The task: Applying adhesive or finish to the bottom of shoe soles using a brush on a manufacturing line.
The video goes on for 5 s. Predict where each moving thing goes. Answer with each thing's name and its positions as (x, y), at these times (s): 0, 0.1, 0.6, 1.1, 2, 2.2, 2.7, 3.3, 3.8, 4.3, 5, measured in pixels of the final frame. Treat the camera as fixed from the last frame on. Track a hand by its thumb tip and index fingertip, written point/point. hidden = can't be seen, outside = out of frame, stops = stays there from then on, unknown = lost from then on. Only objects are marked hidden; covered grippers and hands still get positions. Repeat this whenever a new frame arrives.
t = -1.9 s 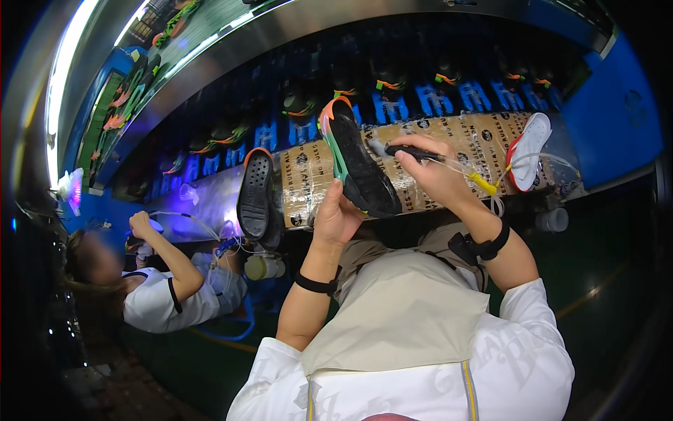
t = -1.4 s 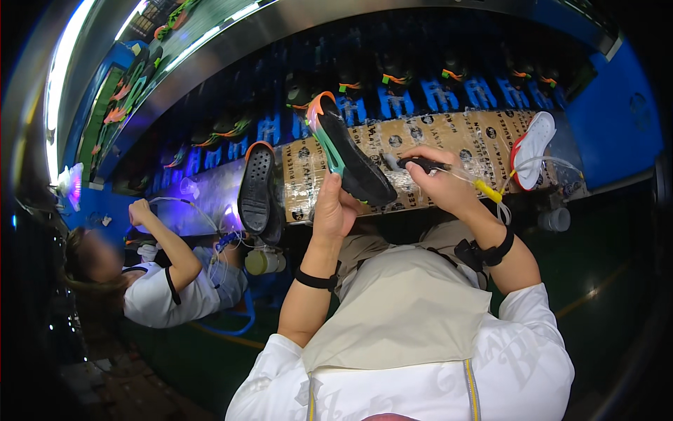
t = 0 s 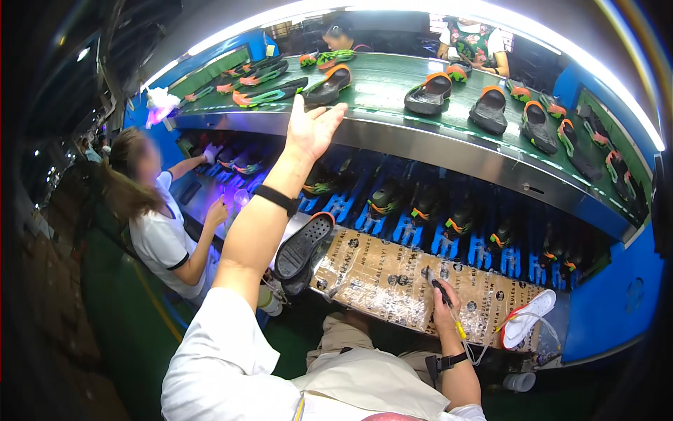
black glue brush with yellow connector and tube: (443, 293) (443, 292) (439, 293) (439, 293) (435, 291) (435, 291) (433, 288) (447, 289) (413, 278) (408, 273) (402, 272)
black shoe sole with orange and green trim: (327, 86) (327, 86) (331, 81) (339, 79) (332, 82) stops
black shoe sole with orange and green trim: (271, 94) (271, 94) (271, 94) (271, 94) (271, 94) (293, 84) (277, 85) (339, 224) (380, 290) (385, 296) (386, 293)
left hand: (298, 95)/(332, 93) (302, 97)/(327, 101) (319, 92)/(300, 84) (321, 85)/(320, 81) (280, 83)/(273, 84) (261, 97)/(258, 93) (263, 91)/(251, 93) (335, 217)/(356, 214) (351, 263)/(392, 267) (361, 269)/(395, 271) (356, 262)/(392, 264)
right hand: (436, 290)/(439, 281) (437, 289)/(440, 281) (434, 292)/(438, 284) (434, 291)/(437, 283) (431, 291)/(434, 283) (431, 290)/(434, 282) (430, 289)/(433, 281) (440, 287)/(439, 281) (407, 277)/(404, 269) (398, 271)/(399, 262) (391, 274)/(391, 259)

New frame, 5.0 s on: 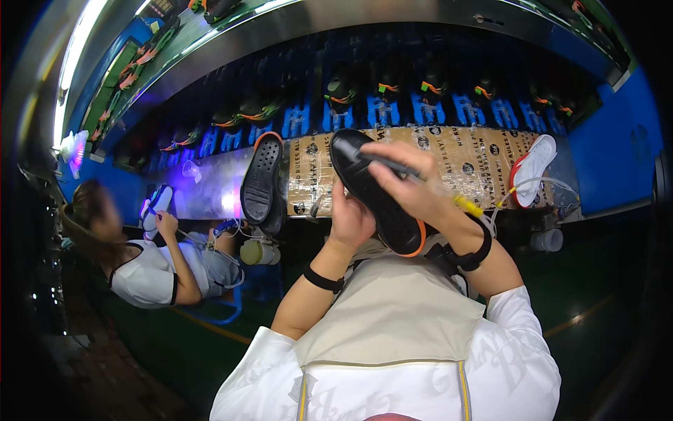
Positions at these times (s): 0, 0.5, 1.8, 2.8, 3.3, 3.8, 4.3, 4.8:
black glue brush with yellow connector and tube: (387, 164) (378, 179) (372, 207) (389, 198) (423, 161) (391, 139) (390, 203) (368, 157)
black shoe sole with orange and green trim: (379, 195) (356, 184) (282, 128) (349, 124) (340, 188) (371, 181) (355, 160) (356, 169)
left hand: (331, 172)/(372, 158) (315, 166)/(350, 150) (228, 132)/(308, 95) (332, 76)/(365, 97) (297, 181)/(345, 180) (342, 183)/(383, 175) (337, 169)/(367, 158) (330, 177)/(361, 158)
right hand: (375, 172)/(367, 155) (375, 184)/(362, 170) (366, 213)/(346, 199) (386, 210)/(365, 197) (412, 164)/(407, 158) (374, 140)/(374, 132) (376, 211)/(369, 200) (359, 160)/(353, 142)

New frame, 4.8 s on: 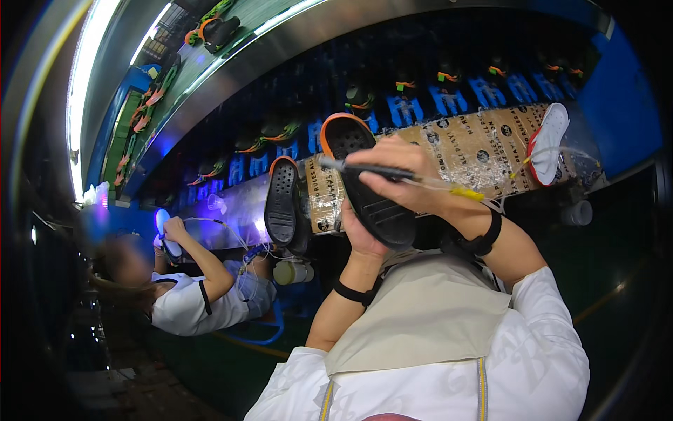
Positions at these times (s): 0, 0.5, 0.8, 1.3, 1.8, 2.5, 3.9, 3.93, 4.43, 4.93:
black glue brush with yellow connector and tube: (375, 171) (371, 175) (372, 185) (379, 190) (397, 226) (409, 214) (420, 206) (419, 199) (425, 180) (435, 161)
black shoe sole with orange and green trim: (367, 183) (366, 184) (357, 181) (340, 175) (321, 163) (350, 129) (371, 164) stops
left hand: (344, 194)/(372, 171) (339, 193)/(368, 168) (334, 192)/(362, 169) (319, 190)/(345, 167) (300, 180)/(342, 150) (306, 145)/(365, 126) (342, 168)/(378, 155) (341, 168)/(378, 156) (342, 171)/(378, 157) (363, 182)/(363, 154)
right hand: (367, 175)/(358, 158) (365, 183)/(354, 170) (367, 198)/(353, 187) (379, 211)/(359, 199) (390, 240)/(370, 230) (404, 230)/(383, 219) (408, 207)/(391, 196) (411, 214)/(393, 204) (419, 197)/(402, 185) (425, 166)/(418, 159)

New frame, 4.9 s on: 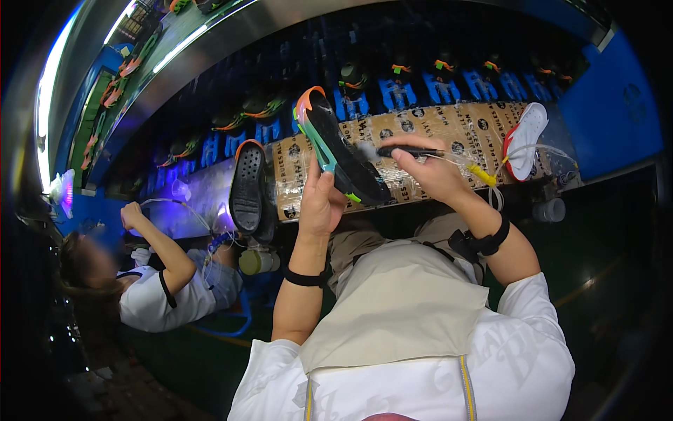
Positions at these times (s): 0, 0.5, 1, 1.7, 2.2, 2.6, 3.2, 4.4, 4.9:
black glue brush with yellow connector and tube: (407, 152) (418, 166) (410, 148) (392, 196) (427, 128) (420, 130) (414, 127) (407, 134) (399, 135)
black shoe sole with orange and green trim: (341, 149) (333, 146) (352, 156) (342, 168) (325, 173) (326, 172) (324, 168) (172, 13) (172, 13)
left hand: (329, 169)/(330, 140) (337, 178)/(313, 140) (345, 185)/(334, 146) (312, 179)/(343, 163) (299, 191)/(336, 168) (298, 189)/(335, 166) (297, 182)/(331, 162) (240, 108)/(258, 94) (318, 319)/(319, 327)
right hand: (396, 156)/(388, 148) (409, 166)/(403, 158) (397, 156)/(389, 150) (383, 199)/(369, 183) (419, 128)/(415, 114) (415, 131)/(411, 118) (409, 128)/(404, 115) (403, 135)/(401, 121) (396, 137)/(393, 123)

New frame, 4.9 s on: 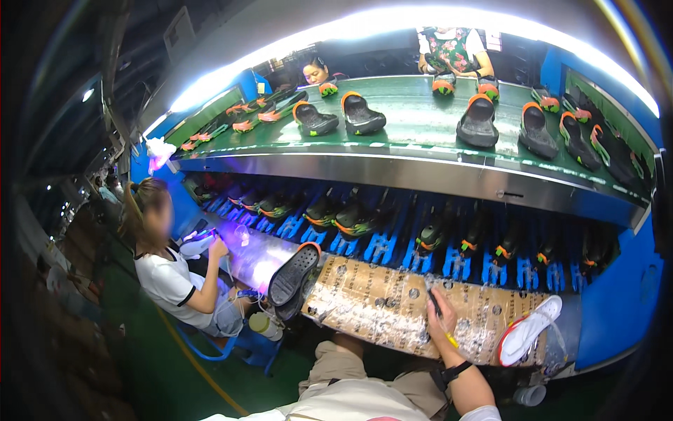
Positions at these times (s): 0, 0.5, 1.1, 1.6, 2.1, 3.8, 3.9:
black glue brush with yellow connector and tube: (434, 301) (429, 313) (429, 303) (425, 314) (417, 316) (420, 312) (420, 312)
black shoe sole with orange and green trim: (253, 118) (253, 118) (253, 118) (253, 118) hidden (263, 113) (266, 105)
left hand: (285, 402)/(281, 408) (307, 377)/(305, 384) (288, 412)/(287, 418) (327, 368)/(324, 374) (340, 355)/(336, 360) (266, 128)/(259, 132) (262, 122)/(255, 129)
right hand: (431, 302)/(434, 290) (424, 313)/(427, 300) (424, 303)/(427, 290) (418, 315)/(420, 301) (410, 319)/(411, 306) (415, 316)/(417, 303) (415, 315)/(417, 302)

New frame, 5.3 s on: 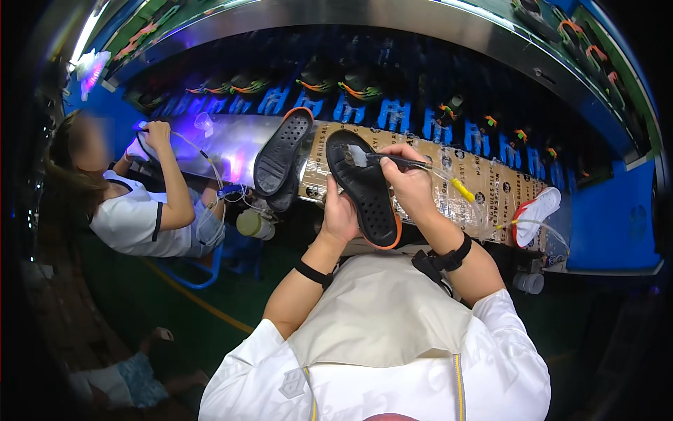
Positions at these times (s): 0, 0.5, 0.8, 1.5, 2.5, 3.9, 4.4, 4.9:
black glue brush with yellow connector and tube: (391, 160) (384, 171) (402, 205) (388, 182) (380, 198) (408, 187) (412, 168) (390, 143)
black shoe sole with orange and green trim: (364, 189) (371, 190) (356, 181) (363, 182) (315, 129) (345, 116) (346, 181) (364, 176)
left hand: (327, 173)/(371, 165) (336, 172)/(371, 164) (321, 166)/(362, 159) (324, 162)/(362, 155) (263, 124)/(329, 110) (314, 90)/(350, 92) (319, 185)/(356, 181) (338, 180)/(373, 172)
right hand: (381, 160)/(379, 155) (372, 170)/(373, 161) (388, 205)/(381, 191) (380, 191)/(370, 175) (372, 212)/(360, 194) (402, 197)/(392, 181) (401, 167)/(398, 162) (375, 141)/(377, 135)

